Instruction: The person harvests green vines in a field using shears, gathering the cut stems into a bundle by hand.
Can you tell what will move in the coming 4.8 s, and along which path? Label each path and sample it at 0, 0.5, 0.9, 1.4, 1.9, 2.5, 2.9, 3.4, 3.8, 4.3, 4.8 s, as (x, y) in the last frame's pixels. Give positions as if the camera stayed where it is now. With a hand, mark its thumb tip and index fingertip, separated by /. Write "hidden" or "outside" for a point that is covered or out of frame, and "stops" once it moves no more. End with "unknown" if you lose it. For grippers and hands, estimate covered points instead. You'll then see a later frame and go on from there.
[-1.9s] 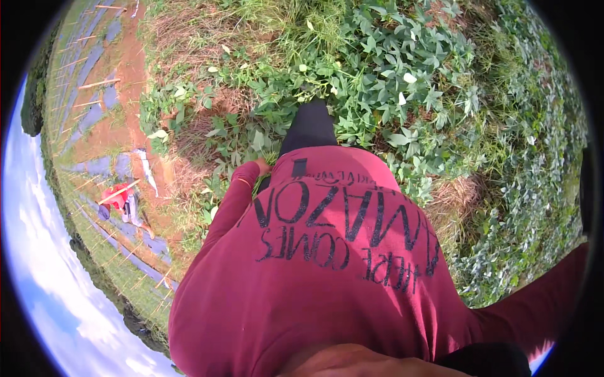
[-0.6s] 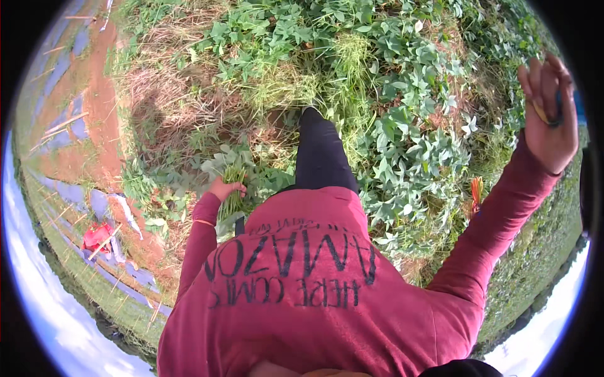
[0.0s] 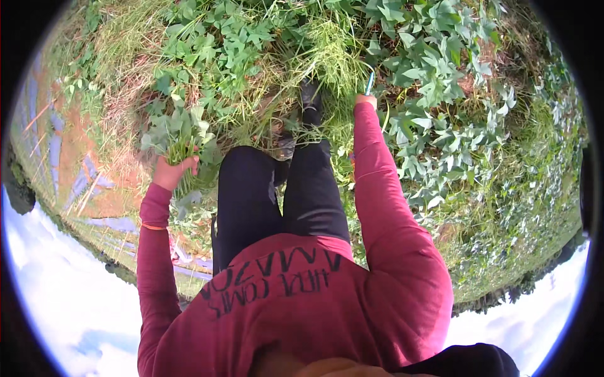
blue utility knife: (371, 81) (343, 95) (297, 107) (299, 95) (298, 38) (296, 103) (285, 105) (347, 107) (424, 81) (318, 67) (283, 55)
bundle of green vine stems: (179, 149) (249, 104) (252, 102) (235, 116) (233, 124) (232, 138) (215, 117) (203, 112) (209, 152) (212, 146) (284, 72)
left hand: (197, 156)/(197, 146) (262, 102)/(266, 97) (269, 91)/(271, 88) (249, 113)/(252, 108) (245, 125)/(248, 117) (243, 143)/(243, 133) (220, 111)/(222, 98) (206, 104)/(206, 90) (222, 167)/(218, 156) (221, 139)/(225, 133) (298, 50)/(294, 55)
right hand: (361, 94)/(365, 98) (330, 98)/(327, 99) (291, 111)/(289, 114) (294, 109)/(304, 102) (294, 54)/(302, 58) (282, 113)/(284, 107) (277, 129)/(273, 123) (338, 122)/(337, 116) (379, 89)/(386, 78) (324, 78)/(324, 73) (295, 62)/(297, 60)

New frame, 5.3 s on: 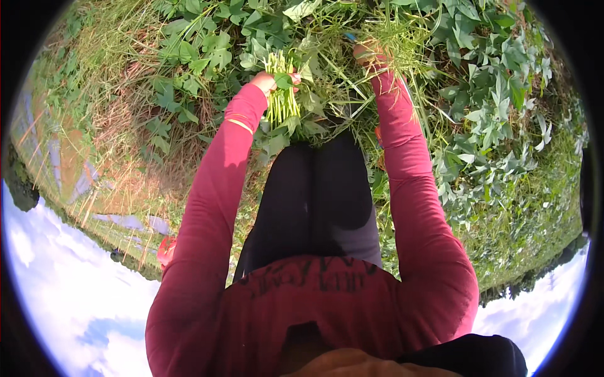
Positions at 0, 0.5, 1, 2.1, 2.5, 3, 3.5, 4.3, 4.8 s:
blue utility knife: (351, 38) (353, 99) (420, 209) (435, 67) (427, 111) (291, 178) (242, 240) (234, 243) (303, 161)
bundle of green vine stems: (281, 92) (289, 142) (315, 183) (307, 172) (311, 170) (270, 199) (246, 242) (268, 239) (273, 225)
left hand: (298, 73)/(299, 75) (300, 150)/(302, 140) (340, 176)/(340, 149) (312, 201)/(314, 177) (327, 183)/(329, 158) (267, 195)/(258, 166) (236, 239)/(230, 222) (259, 233)/(264, 225) (264, 216)/(275, 208)
right hand: (356, 55)/(371, 52) (341, 100)/(340, 99) (406, 214)/(414, 213) (438, 87)/(440, 80) (426, 133)/(434, 120) (288, 203)/(286, 196) (247, 235)/(235, 235) (239, 235)/(233, 235) (303, 172)/(315, 167)

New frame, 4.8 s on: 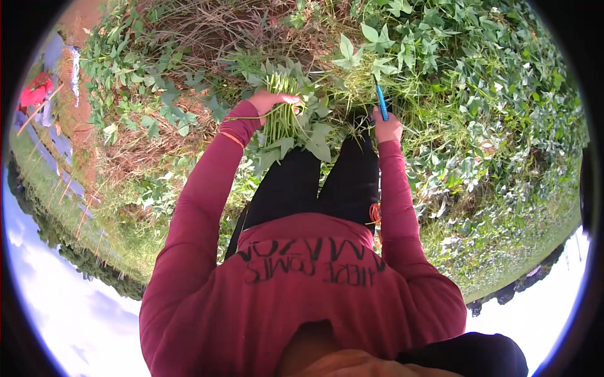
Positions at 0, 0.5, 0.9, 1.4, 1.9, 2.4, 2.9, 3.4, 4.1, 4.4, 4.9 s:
blue utility knife: (381, 101) (349, 77) (401, 1) (268, 32) hidden (304, 69) (409, 31) outside outside outside (374, 46)
bundle of green vine stems: (281, 113) (292, 122) (259, 100) (230, 94) (252, 117) (312, 49) (328, 83) (346, 73) (275, 57) (311, 82) (351, 54)
left hand: (297, 98)/(300, 102) (306, 118)/(305, 110) (272, 85)/(271, 73) (236, 92)/(232, 82) (255, 107)/(254, 101) (329, 45)/(321, 53) (337, 60)/(338, 60) (350, 50)/(349, 47) (275, 45)/(271, 41) (314, 66)/(309, 59) (362, 32)/(337, 36)
right hand: (374, 106)/(378, 111) (344, 68)/(336, 68) (367, 9)/(369, 7) (261, 37)/(258, 29) outside (332, 72)/(302, 51) (414, 43)/(425, 47) outside outside outside (377, 55)/(369, 41)

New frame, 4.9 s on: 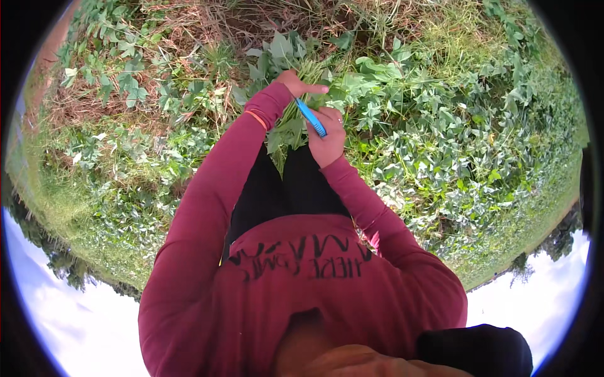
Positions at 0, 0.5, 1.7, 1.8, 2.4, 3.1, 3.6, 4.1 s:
blue utility knife: (311, 117) (349, 81) (179, 22) (164, 44) hidden (105, 95) (129, 8) (130, 25)
bundle of green vine stems: (294, 102) (289, 108) (127, 120) (122, 134) (161, 178) (122, 114) (140, 79) (136, 86)
left hand: (314, 89)/(293, 79) (303, 109)/(284, 89) (126, 111)/(128, 96) (122, 121)/(122, 107) (163, 182)/(169, 168) (116, 93)/(124, 92) (128, 69)/(137, 76) (129, 71)/(139, 79)
right hand: (309, 124)/(308, 112) (357, 87)/(361, 87) (180, 52)/(178, 45) (169, 53)/(168, 44) unknown

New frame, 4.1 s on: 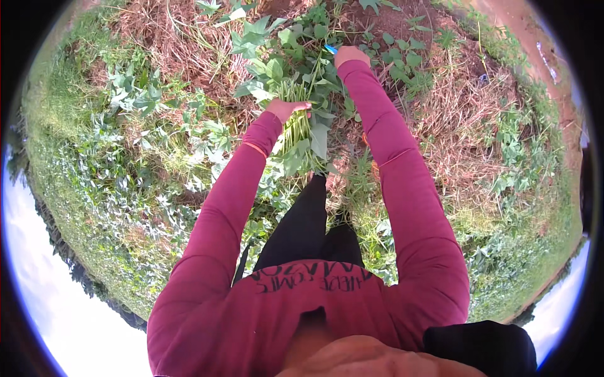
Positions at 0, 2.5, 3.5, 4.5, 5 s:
blue utility knife: (331, 50) hidden (402, 264) (405, 260) (405, 248)
bundle of green vine stems: (295, 121) (337, 229) (392, 230) (405, 243) (412, 236)
left hand: (308, 104)/(296, 111) (339, 244)/(333, 225) (400, 235)/(395, 227) (408, 245)/(409, 237) (413, 238)/(417, 229)
right hand: (342, 54)/(343, 55) (460, 321)/(463, 317) (403, 265)/(406, 263) (400, 261)/(408, 261) (399, 249)/(409, 248)

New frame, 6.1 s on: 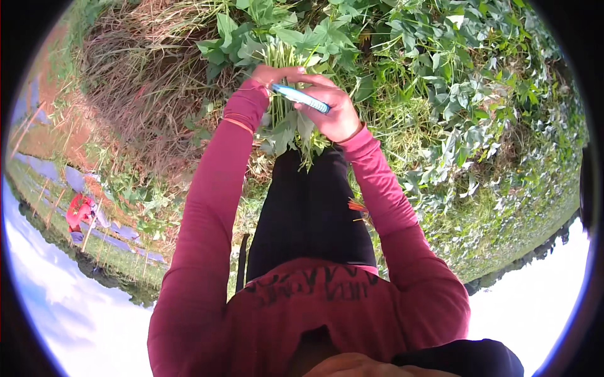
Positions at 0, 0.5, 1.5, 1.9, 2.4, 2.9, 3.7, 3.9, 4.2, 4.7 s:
blue utility knife: (300, 98) (336, 42) (253, 36) (258, 91) (292, 79) (250, 41) (267, 72) (343, 26) (331, 15) (347, 62)
bundle of green vine stems: (285, 85) (277, 104) (222, 133) (237, 129) (245, 114) (249, 152) (281, 56) (264, 70) (265, 83) (291, 127)
left hand: (298, 70)/(295, 73) (290, 96)/(287, 90) (224, 126)/(225, 121) (238, 113)/(245, 112) (266, 115)/(255, 104) (258, 170)/(241, 143) (282, 38)/(291, 43) (257, 62)/(265, 47) (272, 83)/(278, 71) (303, 134)/(303, 116)
right hand: (310, 95)/(306, 85) (328, 49)/(325, 55) (252, 54)/(250, 46) (257, 110)/(255, 99) (265, 100)/(271, 90) (265, 46)/(258, 41) (296, 71)/(282, 55) (331, 30)/(339, 36) (321, 28)/(325, 33) (336, 64)/(331, 63)

